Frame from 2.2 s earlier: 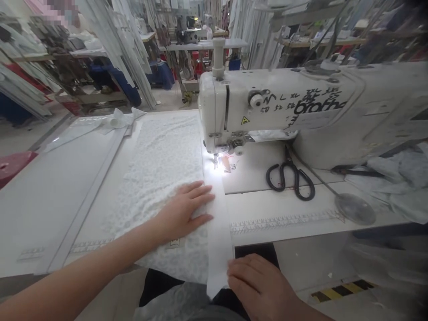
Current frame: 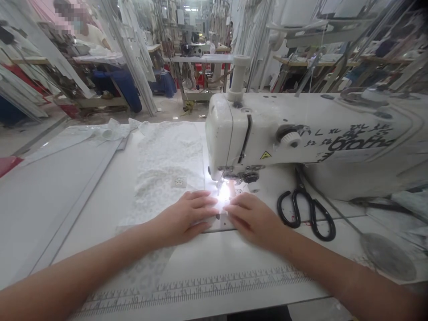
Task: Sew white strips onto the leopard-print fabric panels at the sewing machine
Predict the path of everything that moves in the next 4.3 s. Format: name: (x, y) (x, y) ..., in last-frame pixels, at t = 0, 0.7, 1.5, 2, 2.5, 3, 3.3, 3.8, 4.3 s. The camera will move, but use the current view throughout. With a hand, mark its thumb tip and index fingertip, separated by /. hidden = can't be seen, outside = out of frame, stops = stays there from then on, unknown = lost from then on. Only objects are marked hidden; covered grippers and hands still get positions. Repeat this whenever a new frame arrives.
leopard-print fabric panel with white strip: (166, 194) (167, 179) (165, 173) (156, 176) (128, 191) (105, 198) (117, 195) (120, 192) (125, 190)
left hand: (209, 225)/(222, 216) (210, 207)/(221, 196) (207, 198)/(215, 191) (193, 192)/(194, 198) (43, 199)/(39, 196) (198, 190)/(198, 173) (206, 182)/(202, 185) (211, 190)/(213, 193) (211, 200)/(220, 194)
right hand: (233, 214)/(225, 214) (227, 212)/(222, 198) (232, 208)/(229, 201) (219, 226)/(210, 222) (113, 299)/(132, 231) (223, 239)/(218, 213) (225, 228)/(217, 210) (229, 225)/(222, 207) (225, 224)/(222, 200)

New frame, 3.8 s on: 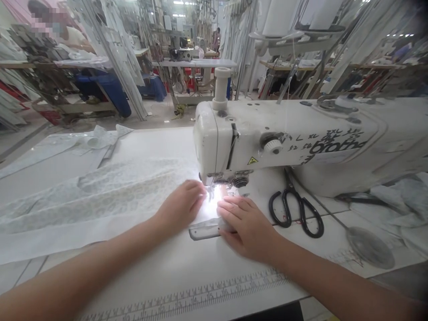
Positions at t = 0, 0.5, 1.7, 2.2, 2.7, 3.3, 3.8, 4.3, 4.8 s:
leopard-print fabric panel with white strip: (107, 205) (113, 202) (94, 201) (72, 203) (53, 212) outside outside (39, 306) (52, 301)
black scissors: (294, 203) (294, 203) (294, 203) (290, 204) (296, 231) (221, 315) outside outside (293, 228)
left hand: (204, 196)/(206, 199) (204, 206)/(213, 199) (202, 204)/(211, 196) (204, 184)/(214, 183) (207, 191)/(205, 189) (167, 311)/(174, 310) outside outside outside/(181, 308)
right hand: (223, 230)/(216, 213) (219, 230)/(215, 206) (241, 217)/(237, 207) (289, 213)/(300, 206) (289, 239)/(301, 243) outside outside outside (295, 235)/(297, 225)

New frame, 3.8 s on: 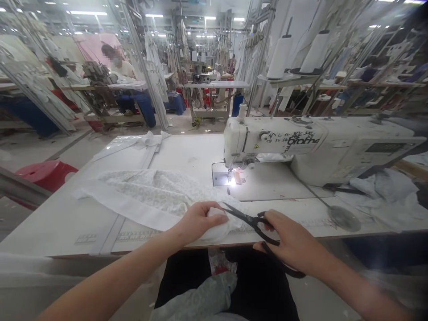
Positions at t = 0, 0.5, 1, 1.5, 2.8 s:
leopard-print fabric panel with white strip: (154, 198) (160, 198) (164, 197) (162, 196) (172, 231)
black scissors: (259, 227) (253, 231) (285, 196) (291, 192) (291, 192)
left hand: (228, 218)/(226, 220) (231, 230)/(226, 233) (209, 223)/(216, 216) (218, 222)/(226, 210) (224, 247)/(222, 240)
right hand: (255, 240)/(271, 234) (251, 245)/(267, 236) (285, 200)/(289, 196) (231, 225)/(231, 230) (235, 238)/(236, 253)

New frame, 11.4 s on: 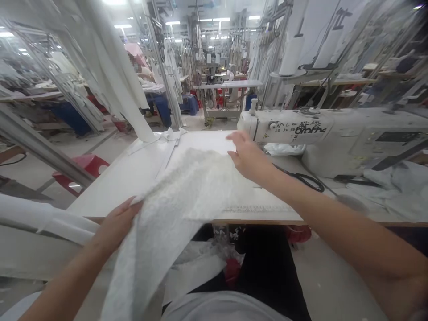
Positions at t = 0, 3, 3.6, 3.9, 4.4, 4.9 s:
leopard-print fabric panel: (175, 203) (203, 184) stops
white fabric strip: hidden (265, 257) (298, 271) (288, 263) (277, 259) (327, 291)
left hand: (144, 204)/(145, 197) (258, 254)/(248, 279) (251, 245)/(256, 246) unknown
right hand: (224, 171)/(218, 179) (263, 284)/(249, 242) (345, 290)/(342, 294) (352, 282)/(345, 281) (322, 284)/(317, 282) (399, 320)/(376, 309)

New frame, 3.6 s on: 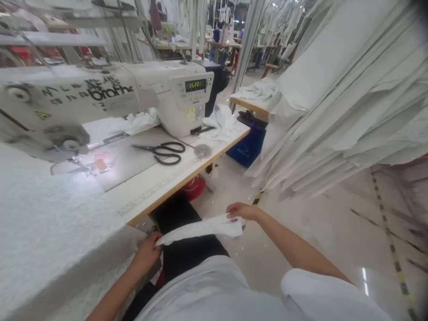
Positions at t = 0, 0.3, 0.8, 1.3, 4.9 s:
leopard-print fabric panel: (50, 227) (50, 227) (50, 227) (50, 227) (46, 272)
white fabric strip: (201, 228) (195, 228) (186, 233) (200, 240) (96, 227)
right hand: (224, 213)/(225, 216) (226, 204)/(225, 206) (216, 220)/(214, 221) (219, 232)/(215, 232) unknown

